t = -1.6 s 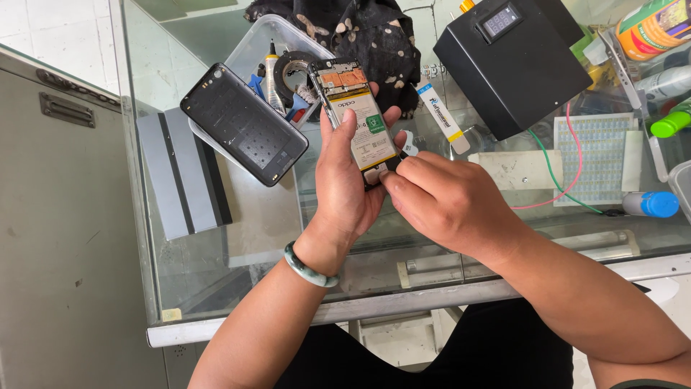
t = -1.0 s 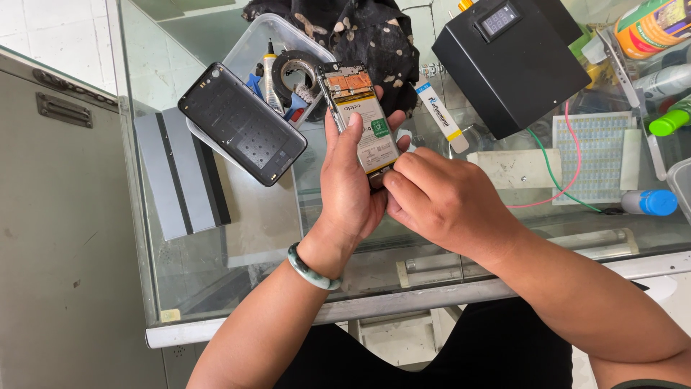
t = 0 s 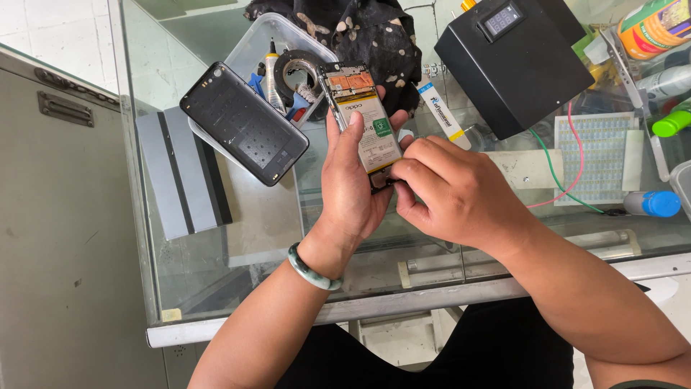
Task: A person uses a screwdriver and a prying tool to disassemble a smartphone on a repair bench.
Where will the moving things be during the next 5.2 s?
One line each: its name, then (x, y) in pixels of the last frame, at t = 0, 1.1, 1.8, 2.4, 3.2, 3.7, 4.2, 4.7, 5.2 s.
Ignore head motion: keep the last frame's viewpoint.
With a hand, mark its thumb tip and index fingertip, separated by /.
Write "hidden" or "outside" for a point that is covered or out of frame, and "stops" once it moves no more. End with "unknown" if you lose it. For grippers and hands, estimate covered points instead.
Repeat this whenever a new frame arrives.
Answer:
opened Oppo smartphone with exposed battery: (364, 125) (364, 125) (368, 126) (354, 73) (352, 81) (358, 114) (355, 103) (353, 107) (362, 111)
black screwdriver with yellow cap: hidden hidden hidden hidden hidden (355, 32) (460, 115) (439, 165) (437, 182)
left hand: (355, 117)/(358, 92) (361, 119)/(346, 89) (362, 120)/(347, 93) (367, 147)/(372, 125) (366, 122)/(366, 96) (334, 98)/(353, 78) (298, 92)/(365, 49) (302, 94)/(388, 61) (308, 100)/(388, 60)
right hand: (407, 172)/(403, 176) (399, 176)/(405, 187) (408, 175)/(412, 179) (271, 160)/(277, 165) (188, 159)/(199, 159) (349, 45)/outside (483, 108)/(466, 101) (455, 169)/(433, 155) (452, 183)/(439, 174)

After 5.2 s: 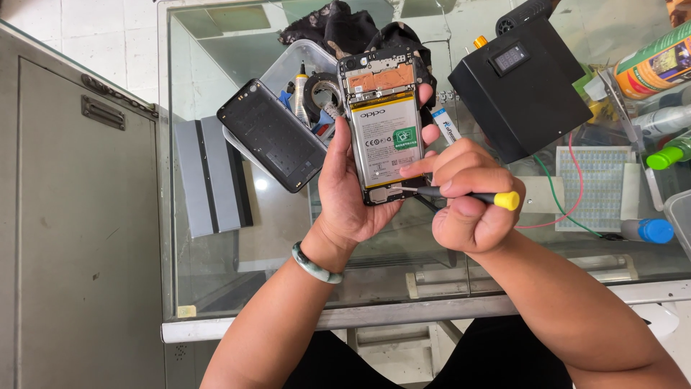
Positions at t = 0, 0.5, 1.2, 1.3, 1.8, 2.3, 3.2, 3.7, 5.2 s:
opened Oppo smartphone with exposed battery: (384, 128) (389, 130) (375, 125) (374, 124) (360, 126) (365, 129) (375, 139) (374, 140) (360, 105)
black screwdriver with yellow cap: (451, 192) (447, 193) (438, 195) (435, 196) (424, 167) (425, 160) (427, 150) (422, 150) (411, 169)
left hand: (338, 115)/(410, 85) (345, 117)/(411, 86) (333, 118)/(407, 88) (333, 117)/(402, 89) (324, 117)/(380, 102) (328, 117)/(385, 96) (340, 124)/(387, 104) (337, 129)/(391, 110) (345, 144)/(364, 79)
right hand: (465, 193)/(453, 186) (464, 200)/(447, 185) (431, 202)/(440, 181) (420, 202)/(436, 184) (418, 159)/(414, 164) (420, 162)/(416, 128) (413, 154)/(464, 130) (423, 145)/(454, 126) (420, 168)/(455, 184)

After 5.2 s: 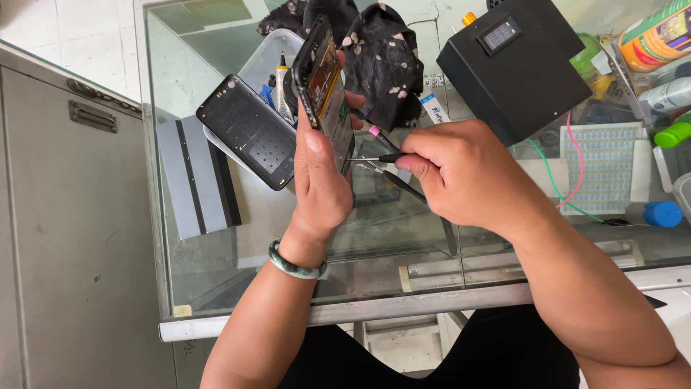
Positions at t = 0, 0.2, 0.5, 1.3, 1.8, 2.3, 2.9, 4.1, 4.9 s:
opened Oppo smartphone with exposed battery: (327, 95) (327, 92) (322, 97) (321, 97) (331, 102) (326, 106) (344, 123) (321, 198) (303, 212)
black screwdriver with yellow cap: (393, 158) (391, 160) (383, 163) (383, 165) (387, 168) (380, 174) (405, 182) (402, 200) (390, 204)
left hand: (310, 138)/(334, 66) (311, 131)/(334, 64) (300, 129)/(331, 72) (298, 131)/(335, 66) (312, 147)/(349, 83) (305, 146)/(339, 65) (358, 191)/(361, 94) (339, 212)/(278, 164) (339, 209)/(314, 130)
right hand: (403, 156)/(439, 172) (401, 158)/(426, 174) (420, 154)/(423, 180) (425, 156)/(418, 180) (390, 165)/(418, 183) (424, 161)/(413, 200) (426, 172)/(446, 199) (408, 185)/(422, 205) (402, 192)/(408, 206)

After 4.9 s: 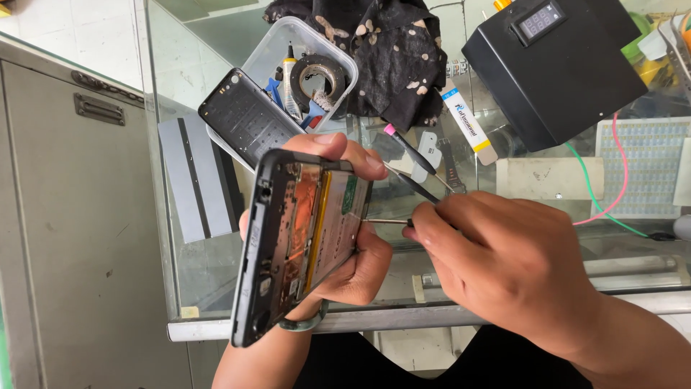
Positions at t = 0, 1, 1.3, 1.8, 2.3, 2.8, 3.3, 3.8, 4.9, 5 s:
opened Oppo smartphone with exposed battery: (313, 236) (331, 214) (327, 136) (375, 132) (413, 152) (417, 157) (416, 156) (418, 158) (341, 134) (343, 133)
black screwdriver with yellow cap: (410, 223) (422, 223) (440, 203) (510, 169) (527, 227) (524, 225) (521, 226) (515, 245) (434, 225) (440, 213)
left hand: (353, 228)/(326, 147) (364, 226)/(341, 146) (368, 200)/(349, 91) (369, 220)/(373, 104) (405, 243)/(419, 131) (420, 243)/(410, 128) (418, 244)/(422, 141) (429, 235)/(414, 136) (317, 200)/(334, 122) (320, 206)/(336, 127)
right hand: (424, 209)/(430, 226) (437, 206)/(482, 269) (445, 205)/(435, 177) (461, 192)/(480, 131) (494, 230)/(477, 219) (484, 223)/(478, 214) (485, 226)/(479, 214) (454, 259)/(462, 211) (430, 239)/(409, 221) (431, 224)/(418, 192)

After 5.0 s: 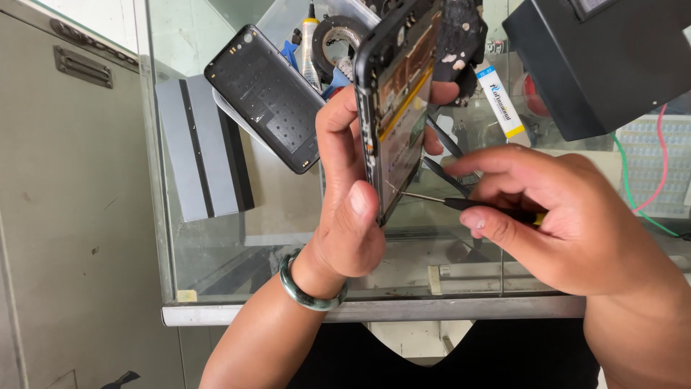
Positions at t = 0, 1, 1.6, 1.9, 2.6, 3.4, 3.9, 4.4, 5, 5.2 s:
opened Oppo smartphone with exposed battery: (397, 108) (426, 125) (427, 119) (416, 111) (382, 117) (346, 116) (364, 124) (350, 121) stops
black screwdriver with yellow cap: (475, 206) (489, 230) (460, 219) (454, 210) (426, 208) (421, 201) (414, 205) (417, 203) (412, 204) (424, 201)
left hand: (366, 195)/(382, 102) (380, 210)/(412, 128) (395, 192)/(412, 132) (387, 174)/(404, 128) (351, 156)/(375, 113) (306, 138)/(344, 106) (323, 142)/(364, 109) (308, 138)/(346, 108) stops
right hand: (466, 219)/(450, 182) (469, 224)/(481, 216) (476, 221)/(504, 249) (462, 211)/(475, 221) (439, 214)/(487, 248) (409, 210)/(478, 205) (437, 174)/(484, 245) (402, 199)/(490, 239) (422, 185)/(470, 241) (401, 223)/(491, 226)

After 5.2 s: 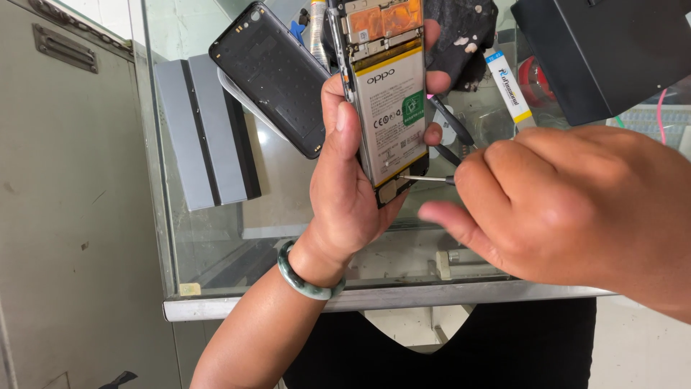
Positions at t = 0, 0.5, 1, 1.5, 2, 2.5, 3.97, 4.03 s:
opened Oppo smartphone with exposed battery: (385, 95) (391, 99) (398, 103) (406, 110) (413, 107) (431, 109) (442, 120) (441, 120)
black screwdriver with yellow cap: (450, 180) (446, 183) (452, 188) (461, 200) (504, 137) (547, 76) (579, 219) (576, 219)
left hand: (344, 111)/(379, 85) (361, 124)/(389, 86) (361, 113)/(397, 89) (354, 102)/(422, 50) (350, 101)/(435, 29) (368, 127)/(406, 81) (385, 152)/(425, 86) (390, 162)/(424, 94)
right hand: (426, 203)/(520, 204) (440, 176)/(515, 209) (466, 177)/(515, 236) (468, 199)/(529, 249) (627, 132)/(625, 118) (459, 200)/(597, 36) (582, 217)/(545, 210) (580, 216)/(545, 209)

